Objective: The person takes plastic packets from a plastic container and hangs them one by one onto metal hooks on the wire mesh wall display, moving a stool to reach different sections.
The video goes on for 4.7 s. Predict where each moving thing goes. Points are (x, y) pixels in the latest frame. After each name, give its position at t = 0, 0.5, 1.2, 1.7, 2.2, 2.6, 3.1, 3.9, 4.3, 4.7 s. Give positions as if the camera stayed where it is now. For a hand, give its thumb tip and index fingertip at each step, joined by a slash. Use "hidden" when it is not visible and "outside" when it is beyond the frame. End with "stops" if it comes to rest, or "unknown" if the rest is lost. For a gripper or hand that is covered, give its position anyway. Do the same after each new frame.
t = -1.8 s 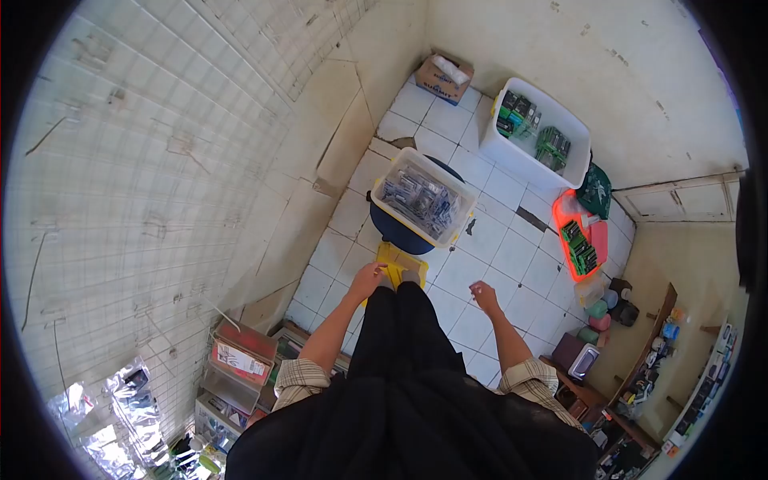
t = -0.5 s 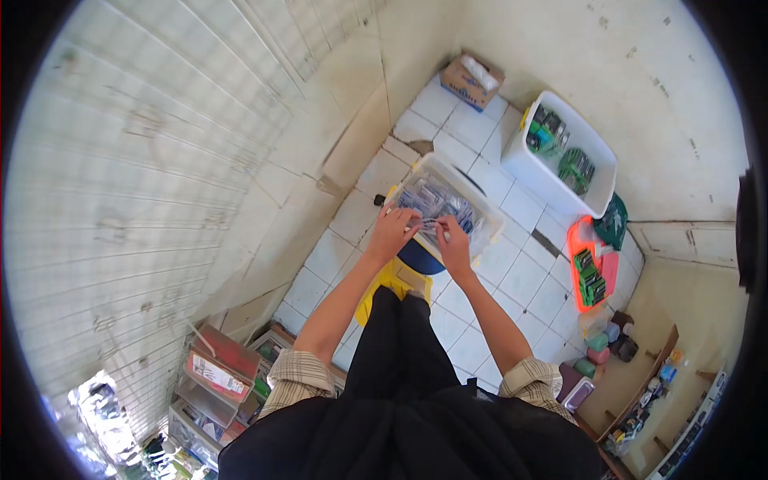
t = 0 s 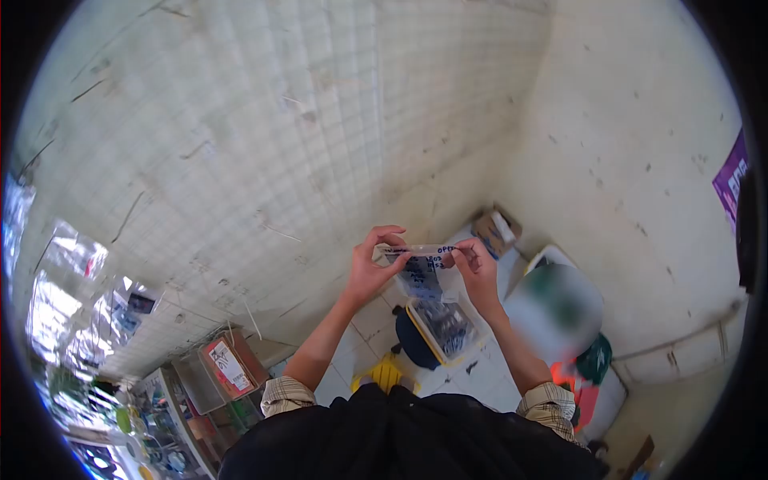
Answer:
clear plastic packet labelled Oppo: (420, 271) (197, 283) hidden hidden hidden hidden hidden hidden hidden hidden
left hand: (407, 254)/(401, 232) (157, 244)/(128, 220) unknown
right hand: (456, 252)/(456, 250) (188, 231)/(185, 163) unknown

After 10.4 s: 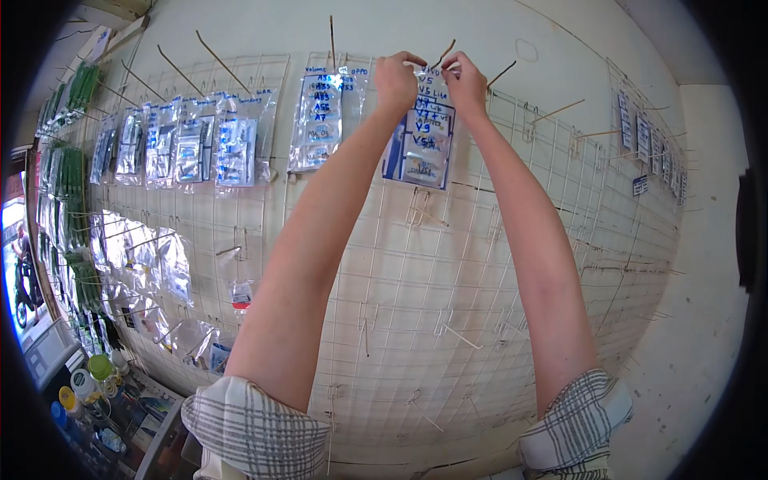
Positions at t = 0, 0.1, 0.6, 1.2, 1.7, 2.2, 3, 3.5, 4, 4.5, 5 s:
clear plastic packet labelled Vivo V5: (424, 126) (422, 128) (412, 134) (402, 127) stops
clear plastic packet labelled Vivo Y20: hidden hidden hidden hidden hidden outside outside (531, 444) (520, 361) (509, 214) (504, 123)
left hand: (409, 66)/(421, 65) (406, 72)/(420, 71) (404, 92)/(414, 80) (583, 390)/(589, 383) outside outside outside (502, 436)/(501, 435) (511, 346)/(488, 303) (513, 146)/(479, 118) (501, 59)/(464, 45)
right hand: (447, 69)/(447, 65) (441, 75)/(440, 70) (445, 99)/(432, 77) (572, 397)/(571, 389) outside outside outside (564, 447)/(563, 442) (555, 324)/(549, 323) (528, 135)/(525, 137) (515, 54)/(514, 59)

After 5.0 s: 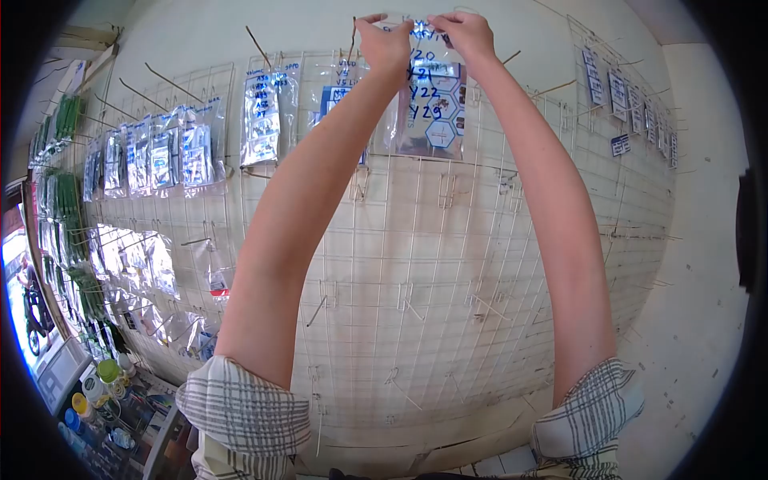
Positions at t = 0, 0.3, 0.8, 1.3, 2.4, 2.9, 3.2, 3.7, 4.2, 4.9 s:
clear plastic packet labelled Vivo Y20: (431, 89) (428, 94) (413, 100) (415, 102) (409, 116) hidden hidden hidden hidden hidden
left hand: (415, 27)/(379, 22) (415, 32)/(381, 26) (398, 59)/(405, 47) (394, 45)/(388, 32) (439, 126)/(426, 92) (528, 376)/(536, 363) (507, 461)/(511, 459) outside outside outside
right hand: (430, 19)/(433, 24) (430, 25)/(434, 28) (435, 51)/(425, 48) (440, 52)/(432, 48) (455, 123)/(444, 99) (569, 388)/(566, 380) outside outside outside outside

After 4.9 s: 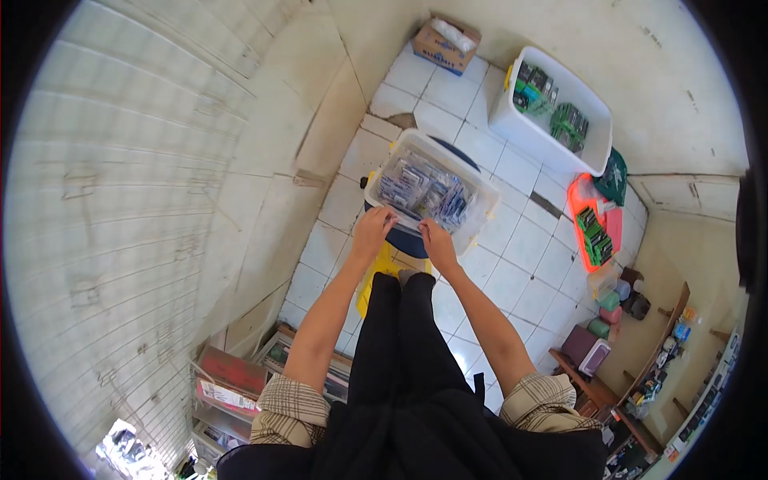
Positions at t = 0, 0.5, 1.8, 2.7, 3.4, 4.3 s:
clear plastic packet with blue-bordered cards: (407, 224) (291, 326) hidden hidden hidden hidden
left hand: (396, 221)/(390, 216) (201, 347)/(138, 320) unknown
right hand: (422, 227)/(424, 224) (362, 289)/(366, 264) unknown

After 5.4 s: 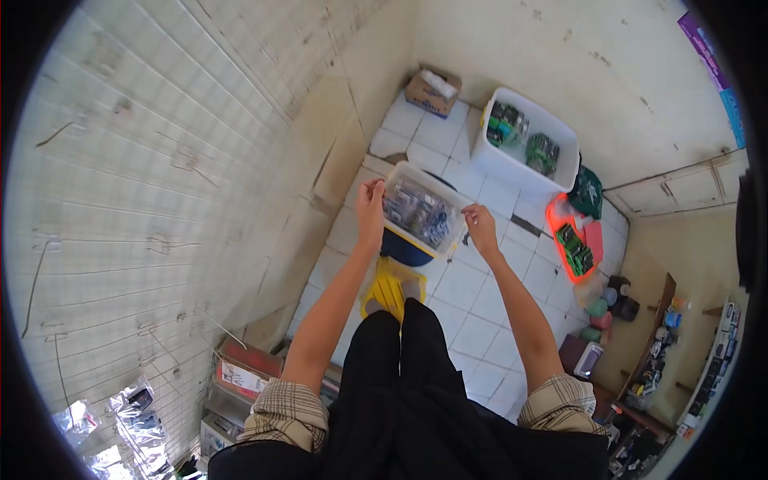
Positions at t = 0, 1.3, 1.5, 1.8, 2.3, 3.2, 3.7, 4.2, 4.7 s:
clear plastic packet with grey pouches and white card: hidden (399, 219) (400, 219) (407, 211) (351, 180) hidden hidden hidden hidden
left hand: (379, 183)/(382, 182) (392, 218)/(391, 211) (393, 218)/(391, 208) (400, 209)/(390, 195) (315, 154)/(276, 116) unknown
right hand: (467, 213)/(465, 212) (405, 223)/(407, 219) (408, 222)/(409, 219) (419, 212)/(421, 207) (345, 139)/(341, 73) unknown

